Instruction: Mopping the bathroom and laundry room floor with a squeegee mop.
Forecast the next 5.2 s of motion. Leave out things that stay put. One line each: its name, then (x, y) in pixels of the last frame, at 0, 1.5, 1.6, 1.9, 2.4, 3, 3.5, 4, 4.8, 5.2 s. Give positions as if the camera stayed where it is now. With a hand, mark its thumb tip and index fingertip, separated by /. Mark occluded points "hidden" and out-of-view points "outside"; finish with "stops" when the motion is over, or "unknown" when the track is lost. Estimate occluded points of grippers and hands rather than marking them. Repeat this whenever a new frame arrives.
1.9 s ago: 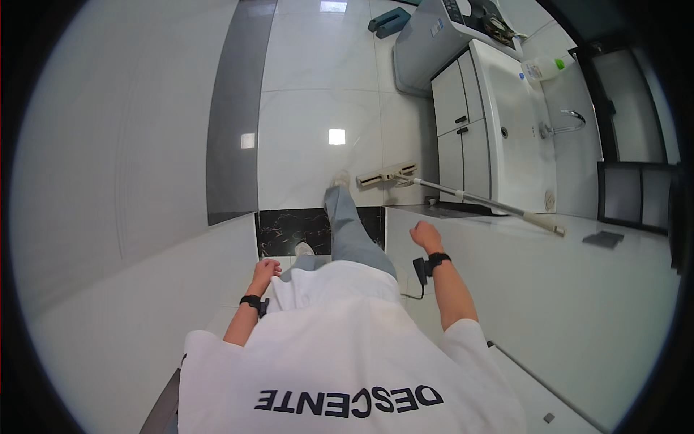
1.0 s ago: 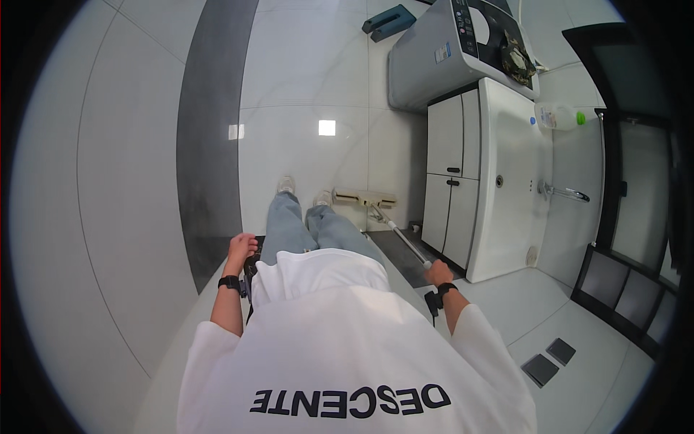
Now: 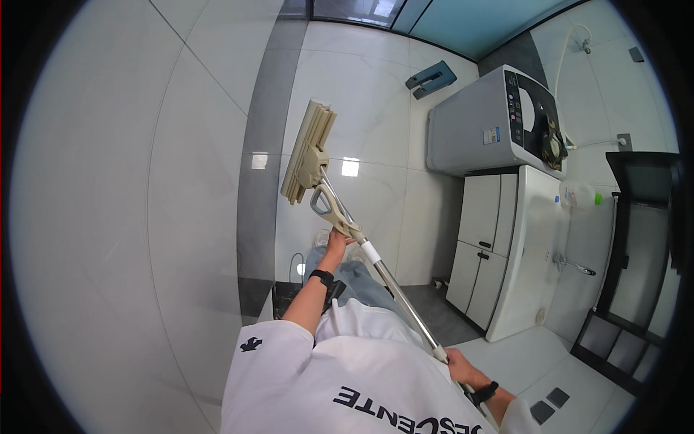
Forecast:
beige sponge squeegee mop with metal pole: (386, 277) (402, 284) (403, 285) (404, 291) (401, 288) (406, 158) (412, 23) outside outside outside
left hand: (343, 224)/(348, 223) (396, 250)/(387, 233) (396, 251)/(388, 234) (383, 230)/(380, 225) (361, 200)/(348, 200) (401, 144)/(399, 151) (409, 32)/(401, 34) outside outside outside
right hand: (430, 365)/(431, 364) (400, 353)/(388, 365) (400, 354)/(388, 366) (398, 374)/(394, 375) (407, 384)/(403, 383) (428, 247)/(426, 251) (428, 42)/(429, 50) outside outside outside

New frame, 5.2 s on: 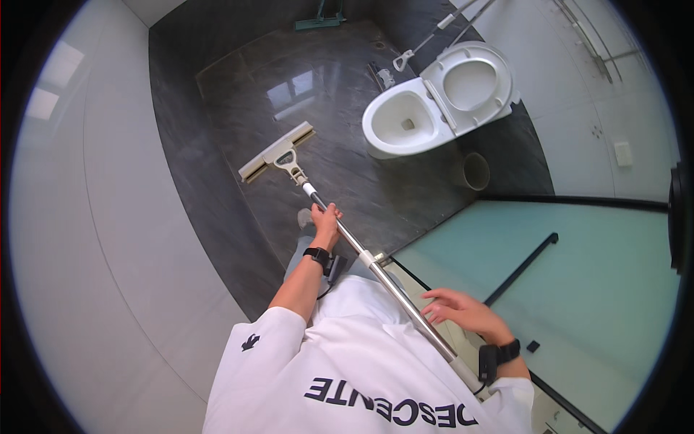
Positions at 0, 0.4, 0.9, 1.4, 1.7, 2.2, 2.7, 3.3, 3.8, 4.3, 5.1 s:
beige sponge squeegee mop with metal pole: (351, 239) (311, 156) (298, 68) (330, 49) (337, 58) (351, 42) (360, 46) (382, 9) (383, 2) outside outside
left hand: (333, 203)/(325, 204) (296, 129)/(289, 130) (295, 84)/(291, 85) (338, 69)/(333, 69) (342, 69)/(341, 70) (315, 72)/(314, 78) outside outside (371, 1)/outside outside/(364, 9) outside/(376, 8)
right hand: (435, 312)/(424, 302) (411, 214)/(417, 186) (343, 80)/(354, 67) (304, 63)/(324, 57) (289, 96)/(298, 101) (314, 95)/(323, 100) (333, 105)/(341, 108) (370, 21)/(374, 23) (377, 13)/(377, 17) outside outside

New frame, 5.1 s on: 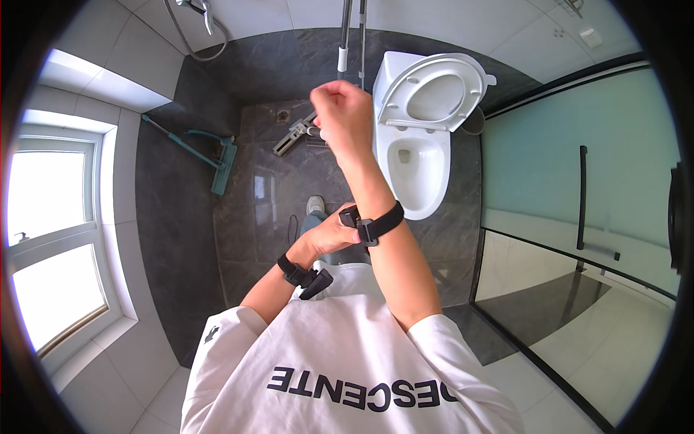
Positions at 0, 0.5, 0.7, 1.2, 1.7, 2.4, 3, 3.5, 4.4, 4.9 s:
beige sponge squeegee mop with metal pole: (311, 130) (282, 141) (277, 136) (319, 114) (325, 125) (313, 166) (318, 175) (312, 189) (334, 186) (323, 157)
left hand: (359, 237)/(383, 211) (361, 248)/(366, 235) (352, 231)/(364, 220) (345, 227)/(361, 210) (358, 243)/(348, 222) (370, 273)/(351, 268) (356, 282)/(356, 260) (354, 291)/(351, 267) (381, 279)/(379, 264) (285, 170)/(286, 164)
right hand: (317, 94)/(317, 97) (302, 109)/(311, 113) (296, 106)/(305, 108) (282, 132)/(284, 128) (291, 144)/(290, 143) (282, 184)/(283, 184) (273, 192)/(276, 194) (265, 218)/(266, 219) (297, 208)/(299, 208) (368, 237)/(375, 224)

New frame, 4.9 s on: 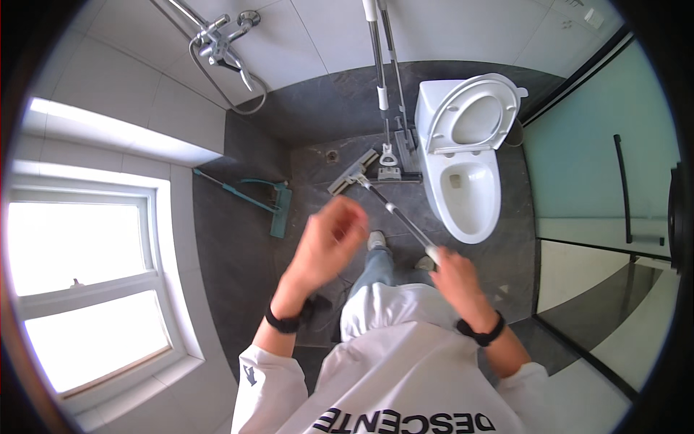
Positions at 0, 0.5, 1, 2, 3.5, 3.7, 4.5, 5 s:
beige sponge squeegee mop with metal pole: (385, 202) (386, 209) (382, 205) (382, 214) (367, 229) (375, 228) (361, 221) (369, 227)
left hand: (360, 226)/(360, 220) (217, 68)/(235, 67) (218, 67)/(231, 68) (402, 239)/(410, 245) (391, 251)/(401, 259) (397, 250)/(407, 258) (386, 243)/(394, 251) (400, 254)/(408, 262)
right hand: (435, 271)/(441, 258) (442, 301)/(446, 298) (437, 296)/(446, 291) (437, 310)/(446, 303) (441, 317)/(448, 312) (443, 318)/(449, 314) (433, 309)/(438, 305) (439, 324)/(444, 319)

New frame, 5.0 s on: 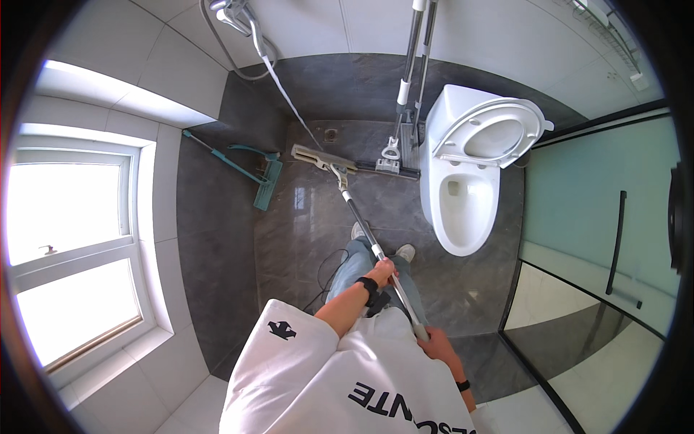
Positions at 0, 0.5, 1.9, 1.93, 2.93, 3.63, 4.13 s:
beige sponge squeegee mop with metal pole: (362, 224) (385, 233) (379, 242) (378, 241) (367, 225) (367, 220) (354, 219)
left hand: (387, 256)/(393, 265) (403, 276)/(406, 279) (401, 277)/(401, 283) (401, 277)/(400, 283) (392, 264)/(385, 264) (393, 262)/(385, 261) (384, 261)/(377, 261)
right hand: (416, 339)/(421, 333) (421, 353)/(421, 350) (421, 357)/(421, 355) (421, 357)/(420, 354) (408, 333)/(408, 328) (407, 331)/(405, 324) (399, 329)/(397, 321)

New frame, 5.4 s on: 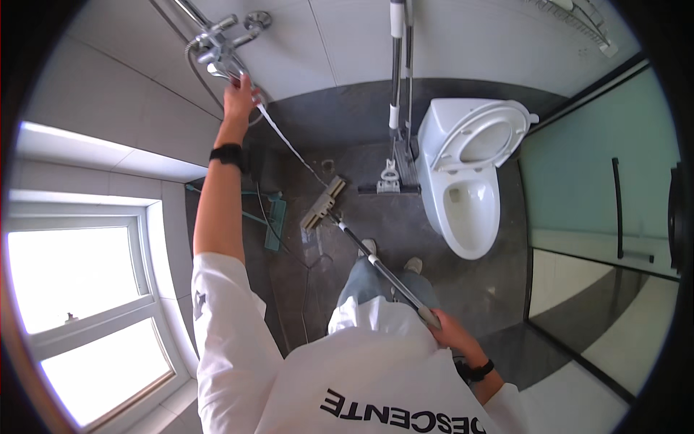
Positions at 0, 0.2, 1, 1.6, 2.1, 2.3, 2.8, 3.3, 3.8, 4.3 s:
beige sponge squeegee mop with metal pole: (359, 243) (360, 243) (365, 240) (371, 262) (377, 275) (382, 278) (374, 282) (380, 279) (381, 307) (382, 298)
chrome faucet lever handle: (223, 73) (235, 70) (246, 79) stops
left hand: (248, 78)/(250, 83) (251, 73)/(253, 75) (371, 250)/(373, 257) (392, 276)/(391, 280) (393, 293)/(385, 297) (375, 276)/(372, 280) (366, 263)/(371, 272) (383, 271)/(384, 277) (312, 215)/(306, 206) (323, 205)/(324, 219)
right hand: (428, 328)/(432, 310) (423, 331)/(428, 316) (428, 334)/(436, 327) (448, 360)/(445, 360) (435, 377)/(438, 380) (435, 364)/(442, 368) (424, 366)/(432, 370) (439, 374)/(447, 373) (454, 407)/(460, 411) (437, 406)/(444, 407)

